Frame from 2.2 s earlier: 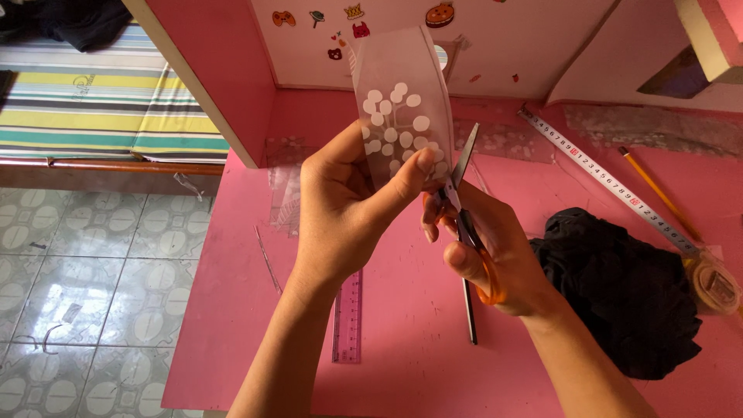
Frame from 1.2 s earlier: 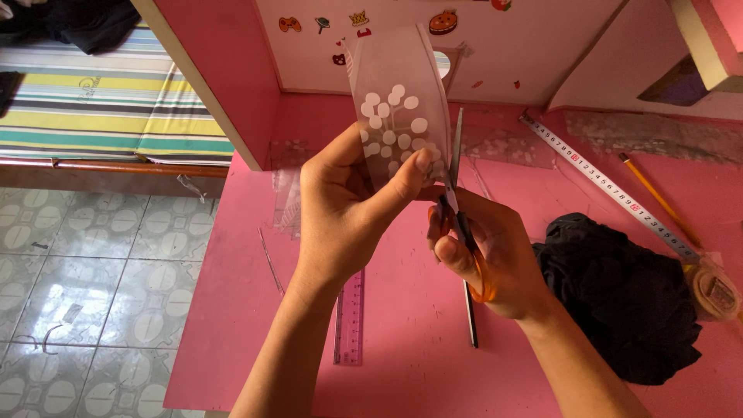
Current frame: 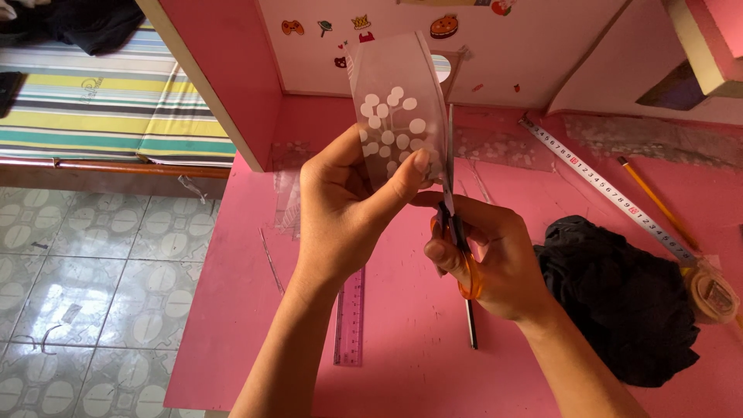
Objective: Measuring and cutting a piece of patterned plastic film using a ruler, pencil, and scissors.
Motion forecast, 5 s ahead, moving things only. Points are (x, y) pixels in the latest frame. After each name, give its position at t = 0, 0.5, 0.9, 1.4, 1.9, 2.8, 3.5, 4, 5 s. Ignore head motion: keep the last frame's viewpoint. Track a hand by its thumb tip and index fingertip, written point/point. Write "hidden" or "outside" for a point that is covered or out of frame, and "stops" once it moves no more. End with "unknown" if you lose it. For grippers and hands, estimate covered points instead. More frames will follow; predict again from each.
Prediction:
clear plastic film piece with white dots: (398, 113) (398, 114) (397, 114) (395, 108) (395, 103) (395, 104) (394, 105) (377, 125) (413, 150)
orange-handled scissors: (454, 216) (452, 216) (451, 217) (450, 215) (451, 215) (451, 216) (451, 217) (444, 227) (463, 230)
left hand: (425, 157)/(398, 181) (424, 158)/(404, 174) (425, 157)/(388, 183) (424, 157)/(403, 103) (425, 157)/(403, 90) (426, 158)/(404, 91) (425, 157)/(406, 91) (387, 133)/(358, 150) (429, 167)/(409, 180)
right hand: (420, 240)/(410, 202) (421, 241)/(411, 201) (422, 242)/(411, 205) (419, 240)/(410, 206) (419, 240)/(411, 207) (420, 240)/(411, 208) (422, 241)/(413, 210) (429, 247)/(410, 220) (448, 255)/(431, 255)

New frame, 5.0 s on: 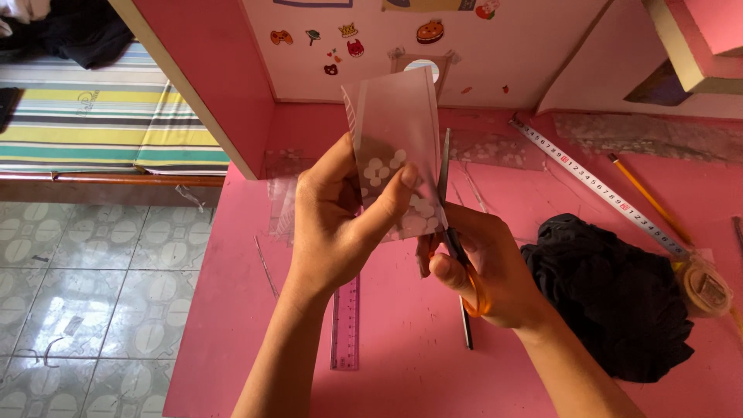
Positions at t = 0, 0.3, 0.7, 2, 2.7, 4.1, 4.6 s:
right hand: (433, 259)/(420, 258) (429, 258)/(429, 260) (429, 257)/(432, 261) (421, 257)/(437, 267) (417, 257)/(435, 265) (413, 256)/(443, 266) (411, 256)/(444, 266)

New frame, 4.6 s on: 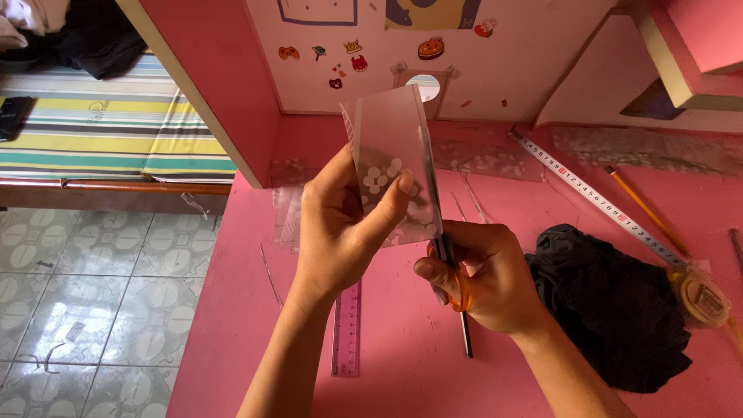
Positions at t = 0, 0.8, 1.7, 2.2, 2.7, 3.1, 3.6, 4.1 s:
clear plastic film piece with white dots: (394, 167) (390, 173) (393, 212) (400, 222) (402, 230) (403, 229) (400, 227) (397, 225)
left hand: (410, 178)/(402, 186) (412, 185)/(398, 184) (401, 185)/(376, 210) (408, 188)/(390, 210) (413, 197)/(388, 220) (412, 198)/(385, 220) (410, 197)/(383, 217) (410, 196)/(379, 221)
right hand: (412, 262)/(443, 273) (411, 267)/(434, 273) (436, 289)/(433, 285) (421, 276)/(390, 257) (419, 271)/(411, 268) (420, 276)/(408, 269) (419, 272)/(411, 273) (411, 275)/(409, 271)

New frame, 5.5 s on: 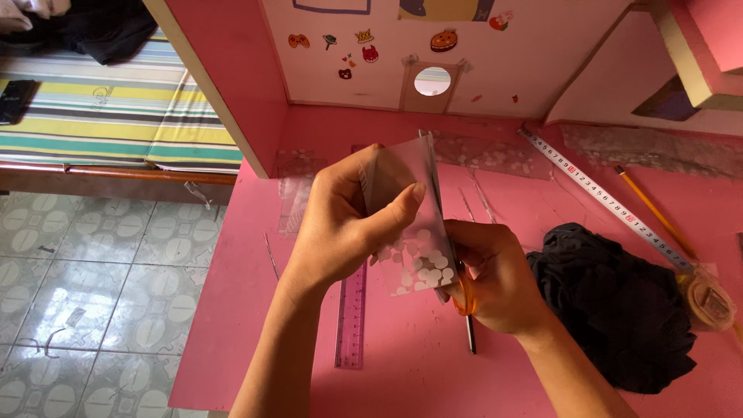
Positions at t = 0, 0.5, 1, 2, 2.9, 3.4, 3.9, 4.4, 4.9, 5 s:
clear plastic film piece with white dots: (407, 216) (407, 216) (406, 215) (406, 216) (406, 217) (402, 204) (397, 193) (379, 175) (406, 255) (400, 282)
orange-handled scissors: (447, 235) (446, 235) (445, 234) (446, 234) (447, 233) (461, 216) (475, 203) (486, 192) (492, 179) (490, 186)
left hand: (421, 188)/(390, 210) (422, 186)/(389, 210) (422, 187)/(390, 209) (421, 186)/(389, 209) (421, 186)/(389, 209) (417, 184)/(395, 204) (420, 184)/(400, 190) (398, 162)/(392, 167) (444, 268)/(431, 261) (446, 312)/(428, 286)
right hand: (434, 265)/(441, 285) (417, 266)/(430, 274) (448, 276)/(446, 285) (433, 262)/(412, 254) (428, 254)/(413, 257) (442, 228)/(420, 212) (458, 225)/(451, 183) (447, 224)/(459, 191) (475, 220)/(505, 172) (480, 221)/(509, 177)

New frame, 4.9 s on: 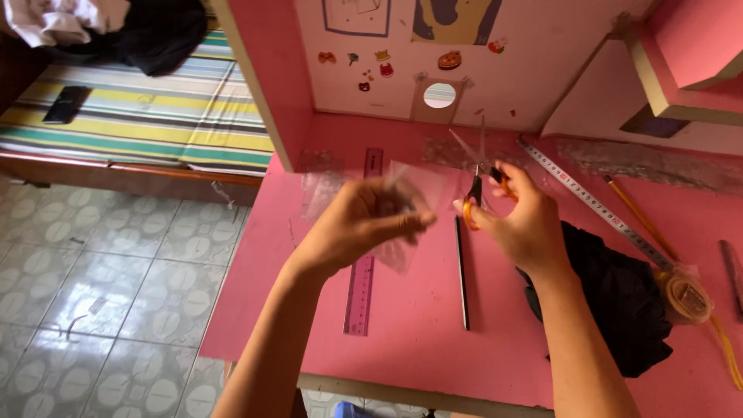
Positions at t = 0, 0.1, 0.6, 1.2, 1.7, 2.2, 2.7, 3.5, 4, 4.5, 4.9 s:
clear plastic film piece with white dots: (406, 217) (401, 236) (394, 292) (401, 286) (388, 295) (386, 299) stops
orange-handled scissors: (485, 174) (484, 181) (485, 194) stops
translucent purple ruler: (366, 236) (366, 236) (366, 236) (343, 280) (401, 270) (397, 276) (395, 277) (400, 272) (400, 272) (402, 274) (410, 278)
left hand: (435, 225)/(427, 222) (435, 257)/(423, 242) (394, 300)/(393, 287) (336, 411)/(338, 384) (373, 370)/(394, 364) (383, 384)/(389, 368) (379, 384)/(388, 377) (380, 377)/(393, 365) (382, 380)/(395, 366) (383, 379)/(396, 365) (400, 382)/(407, 372)
right hand: (470, 207)/(497, 168) (475, 210)/(501, 173) (492, 219)/(496, 192) (424, 319)/(415, 297) (416, 331)/(413, 299) (421, 332)/(407, 322) (424, 331)/(416, 319) (422, 318)/(418, 307) stops

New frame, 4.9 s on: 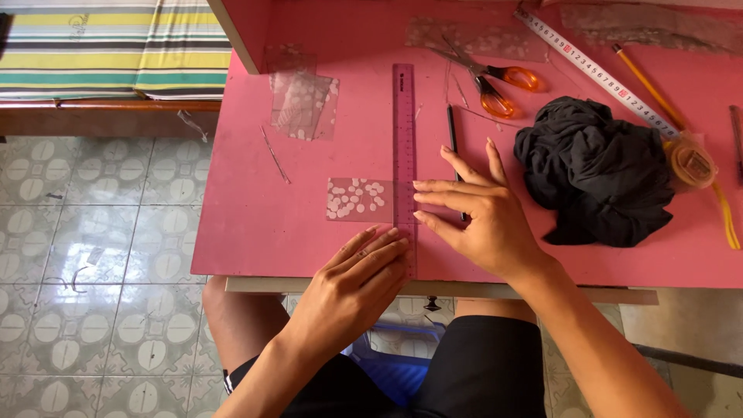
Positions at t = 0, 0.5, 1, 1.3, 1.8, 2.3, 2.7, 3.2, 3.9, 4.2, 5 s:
left hand: (401, 270)/(408, 260) (399, 272)/(411, 259) (400, 270)/(412, 257) (402, 269)/(412, 258) (403, 272)/(410, 264) (403, 275)/(412, 259) (404, 275)/(413, 260) (403, 272)/(411, 261) (404, 273)/(412, 259) (405, 271)/(411, 260) (401, 239)/(408, 196)
right hand: (418, 213)/(415, 199) (424, 210)/(415, 190) (424, 212)/(424, 181) (424, 212)/(424, 181) (425, 208)/(410, 189) (423, 210)/(418, 204) (424, 209)/(420, 204) (422, 210)/(419, 203) (423, 210)/(420, 204) (423, 210)/(421, 204) (443, 185)/(408, 186)

